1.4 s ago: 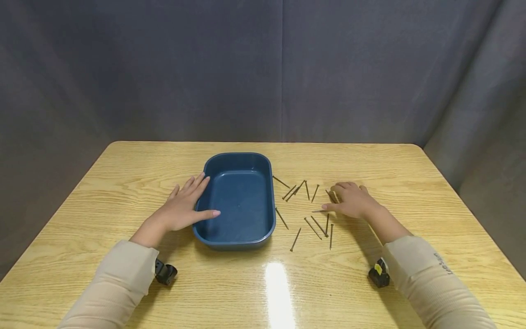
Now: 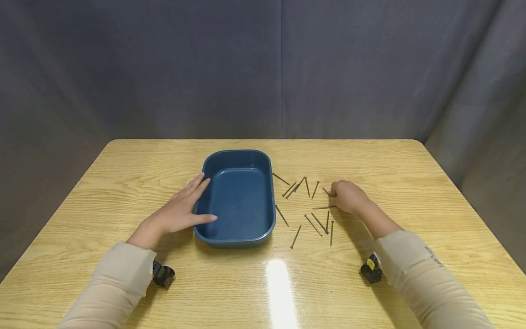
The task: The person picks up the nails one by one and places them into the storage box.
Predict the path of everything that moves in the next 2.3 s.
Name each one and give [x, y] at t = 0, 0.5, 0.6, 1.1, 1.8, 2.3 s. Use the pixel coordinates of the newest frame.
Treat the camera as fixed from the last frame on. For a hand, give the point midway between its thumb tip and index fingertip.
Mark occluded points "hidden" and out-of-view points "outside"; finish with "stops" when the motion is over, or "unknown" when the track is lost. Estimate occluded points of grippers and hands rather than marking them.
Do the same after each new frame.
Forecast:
dark metal nail: [329, 193] [327, 194] [328, 194] [327, 191] [317, 185] [310, 186]
right hand: [330, 197] [331, 197] [331, 198] [331, 196] [320, 188] [312, 188]

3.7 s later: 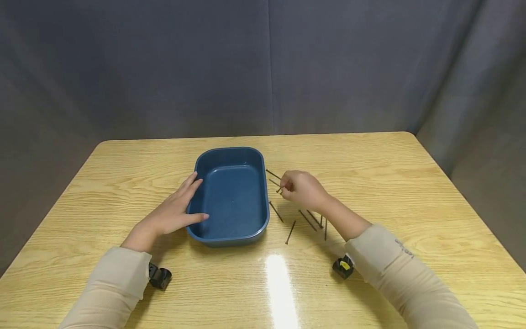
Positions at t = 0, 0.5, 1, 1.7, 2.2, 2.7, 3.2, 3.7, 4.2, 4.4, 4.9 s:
dark metal nail: [277, 184] [268, 187] [256, 191] [246, 197] [238, 204] [232, 212] [229, 219] [227, 223] [226, 228] [227, 230] [228, 234]
right hand: [283, 188] [275, 189] [265, 194] [256, 201] [249, 206] [243, 213] [239, 218] [238, 221] stops

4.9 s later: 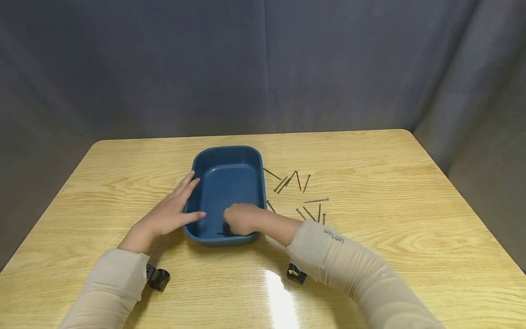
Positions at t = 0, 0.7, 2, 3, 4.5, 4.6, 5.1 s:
right hand: [237, 223] [236, 227] [238, 224] [235, 219] [254, 210] [256, 210] [267, 206]

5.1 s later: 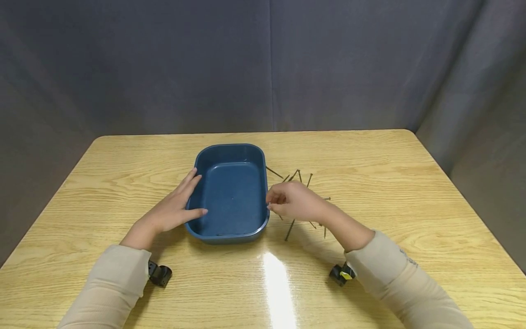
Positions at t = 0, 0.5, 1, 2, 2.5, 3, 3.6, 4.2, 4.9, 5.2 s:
dark metal nail: [327, 198] [327, 198] [327, 198] [327, 198] [327, 198] [327, 198] [327, 198] [313, 199] [312, 192] [310, 189]
right hand: [269, 204] [282, 202] [292, 202] [306, 201] [311, 199] [313, 198] [311, 197] [318, 199] [313, 195] [309, 194]

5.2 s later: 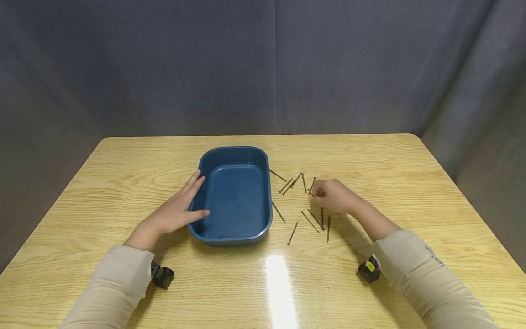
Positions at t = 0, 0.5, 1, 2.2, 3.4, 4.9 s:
dark metal nail: [312, 194] [309, 193] [302, 191] [270, 197] [244, 206] [231, 222]
right hand: [312, 197] [310, 195] [304, 194] [275, 202] [253, 209] [242, 221]

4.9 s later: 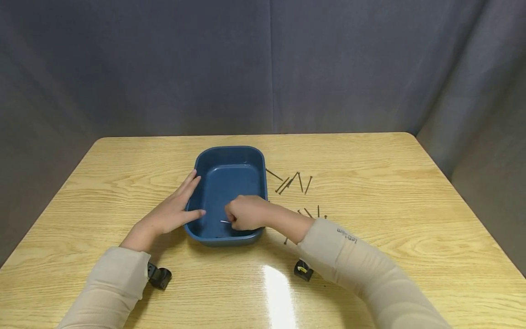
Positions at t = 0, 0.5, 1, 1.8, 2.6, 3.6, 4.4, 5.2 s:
dark metal nail: [228, 222] [227, 226] [227, 230] [232, 233] stops
right hand: [239, 221] [236, 223] [234, 224] [237, 226] [237, 219] [245, 213] [259, 209] [274, 209]

